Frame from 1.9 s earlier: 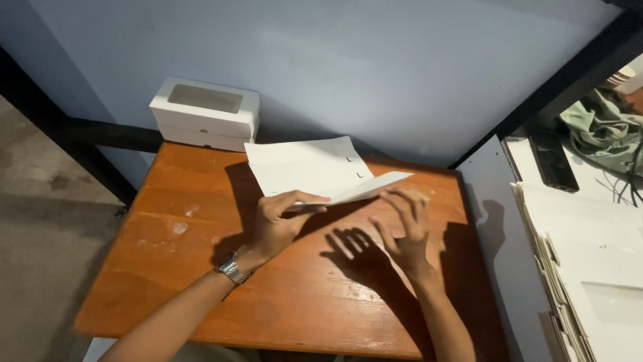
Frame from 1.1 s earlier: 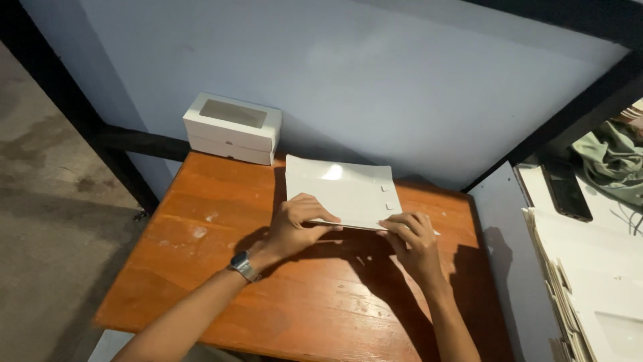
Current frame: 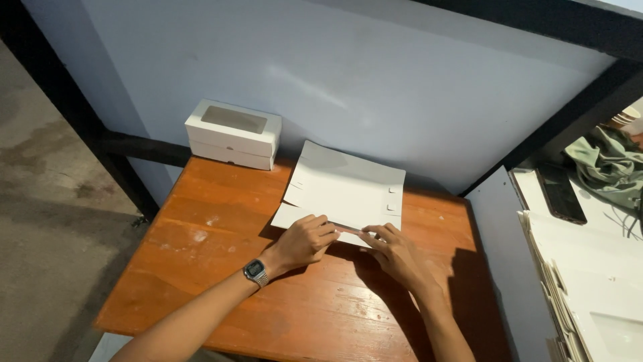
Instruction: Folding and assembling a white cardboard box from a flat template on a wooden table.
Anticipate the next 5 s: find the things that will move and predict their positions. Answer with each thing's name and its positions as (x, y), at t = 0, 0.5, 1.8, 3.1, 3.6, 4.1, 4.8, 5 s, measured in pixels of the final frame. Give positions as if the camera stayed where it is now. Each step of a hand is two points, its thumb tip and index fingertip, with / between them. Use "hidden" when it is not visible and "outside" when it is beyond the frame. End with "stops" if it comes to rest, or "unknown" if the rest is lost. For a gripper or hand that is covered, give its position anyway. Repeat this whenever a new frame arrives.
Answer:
flat white cardboard box template with window: (343, 203) (344, 201) (342, 201) (348, 203) (348, 212) (348, 219) (344, 249) (344, 250)
left hand: (331, 238)/(330, 242) (332, 237)/(332, 239) (320, 216)/(314, 216) (315, 219)/(316, 215) (321, 254)/(318, 241) (315, 253)/(312, 252) (329, 227)/(318, 222) (324, 226)/(314, 217)
right hand: (369, 247)/(361, 237) (371, 248)/(361, 233) (379, 242)/(370, 234) (380, 241)/(373, 232) (356, 265)/(358, 252) (351, 298)/(347, 277) (410, 211)/(407, 208) (405, 219)/(411, 226)

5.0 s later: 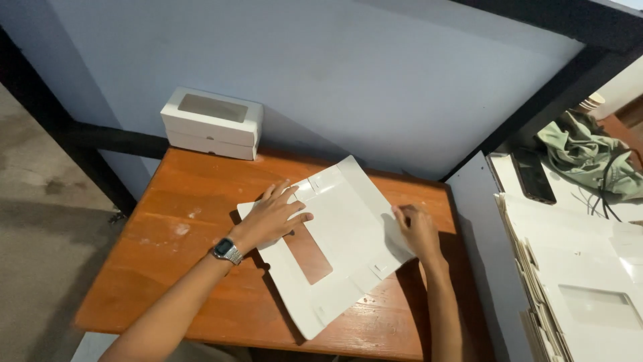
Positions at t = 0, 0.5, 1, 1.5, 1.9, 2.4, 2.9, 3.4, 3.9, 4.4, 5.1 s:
flat white cardboard box template with window: (332, 241) (310, 249) (313, 278) (344, 274) (335, 263) (335, 262) (337, 249) (313, 321) (305, 325) (303, 332) (317, 323)
left hand: (311, 219)/(301, 209) (322, 235)/(304, 220) (297, 210)/(296, 189) (283, 215)/(290, 197) (292, 223)/(280, 212) (291, 206)/(286, 185) (281, 193)/(277, 190) (328, 241)/(335, 237) (335, 253)/(339, 250) (333, 260)/(328, 262) (337, 251)/(333, 253)
right hand: (391, 209)/(396, 216) (396, 217)/(395, 250) (376, 230)/(374, 216) (389, 226)/(385, 215) (389, 222)/(387, 213) (391, 217)/(390, 210) (403, 208)/(402, 203) (352, 229)/(347, 230) (338, 252)/(343, 263) (334, 248)/(353, 266) (335, 247)/(348, 263)

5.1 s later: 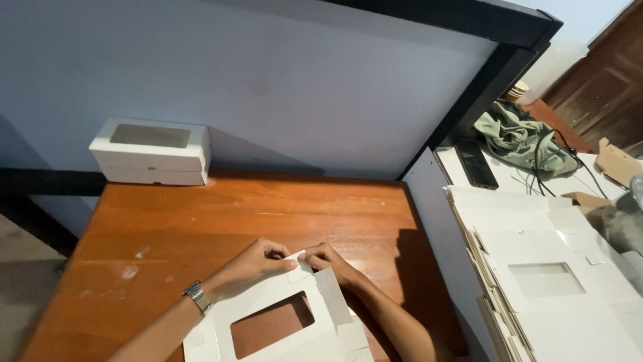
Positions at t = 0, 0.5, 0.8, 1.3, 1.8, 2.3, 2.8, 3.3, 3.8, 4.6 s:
flat white cardboard box template with window: (286, 344) (283, 344) (283, 343) (289, 284) (283, 294) (301, 311) (300, 310) (297, 310) (299, 312) (295, 322)
left hand: (297, 267)/(294, 269) (291, 275)/(291, 274) (296, 267)/(300, 258) (253, 225)/(262, 202) (256, 228)/(246, 221) (275, 248)/(279, 234) (275, 248)/(279, 239) (267, 239)/(270, 240) (272, 256)/(261, 255) (265, 259)/(267, 254)
right hand: (298, 261)/(312, 275) (295, 268)/(310, 274) (296, 257)/(302, 266) (335, 233)/(322, 219) (331, 232)/(323, 227) (312, 247)/(303, 232) (302, 259)/(293, 244) (300, 248)/(294, 247) (297, 259)/(298, 258) (294, 273)/(295, 264)

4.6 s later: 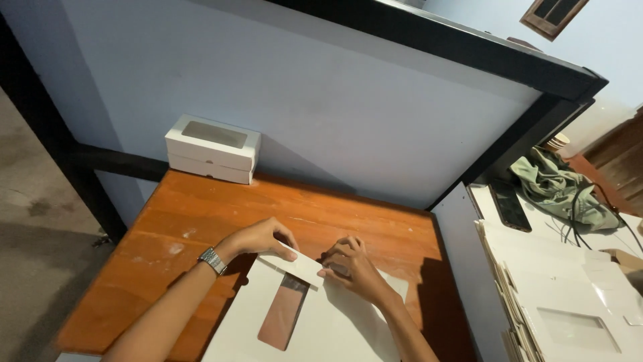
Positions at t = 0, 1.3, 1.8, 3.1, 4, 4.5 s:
flat white cardboard box template with window: (313, 324) (277, 307) (278, 327) (299, 332) (304, 335) (302, 339)
left hand: (295, 258)/(296, 255) (309, 257)/(307, 219) (300, 266)/(293, 257) (308, 272)/(303, 275) (311, 261)/(312, 266) (316, 277)/(311, 276)
right hand: (319, 277)/(320, 269) (320, 279)/(340, 284) (318, 293)/(340, 304) (312, 274)/(343, 287) (316, 265)/(340, 282) (315, 267)/(327, 292)

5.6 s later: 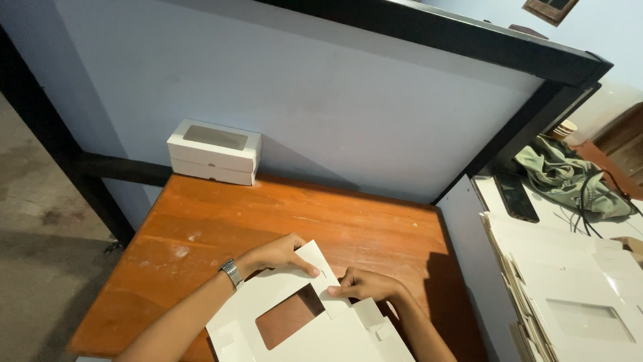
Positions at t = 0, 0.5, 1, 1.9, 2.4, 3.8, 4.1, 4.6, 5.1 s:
flat white cardboard box template with window: (309, 337) (310, 337) (312, 339) (311, 339) (313, 340) (310, 313) (307, 316) (308, 323) (306, 327)
left hand: (321, 276)/(308, 272) (319, 276)/(306, 272) (322, 278)/(311, 276) (323, 280)/(315, 279) (326, 276)/(302, 270) (292, 239)/(293, 229) (302, 263)/(304, 257) (313, 271)/(320, 256) (320, 279)/(316, 265)
right hand: (328, 292)/(361, 297) (330, 303)/(364, 292) (344, 316)/(350, 320) (333, 302)/(369, 293) (327, 280)/(358, 284) (356, 273)/(344, 253) (349, 273)/(340, 250) (340, 270)/(339, 259) (324, 285)/(329, 281)

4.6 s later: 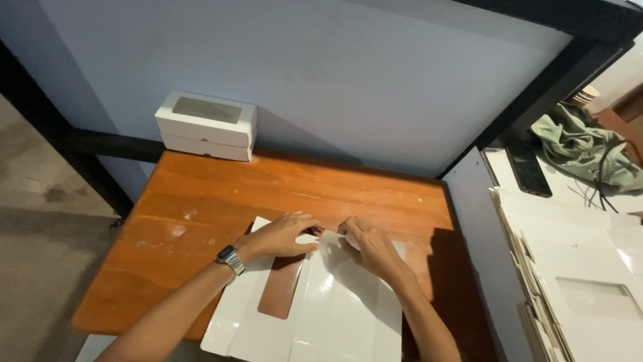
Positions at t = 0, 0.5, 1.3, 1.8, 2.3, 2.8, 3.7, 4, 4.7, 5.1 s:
flat white cardboard box template with window: (311, 300) (309, 304) (299, 312) (302, 319) (303, 319) (333, 282) (316, 291) (312, 294) (313, 298) (313, 299)
left hand: (316, 249)/(323, 234) (323, 258)/(319, 242) (317, 271)/(316, 265) (320, 281)/(324, 275) (321, 276)/(324, 267) (305, 207)/(301, 175) (296, 219)/(296, 214) (293, 223)/(293, 219) (299, 230)/(299, 223) (305, 231)/(299, 227)
right hand: (344, 247)/(343, 236) (327, 262)/(332, 259) (365, 244)/(348, 246) (332, 275)/(340, 286) (333, 276)/(341, 285) (383, 299)/(370, 281) (336, 248)/(346, 255) (335, 249)/(361, 257) (337, 272)/(371, 272) (343, 266)/(370, 276)

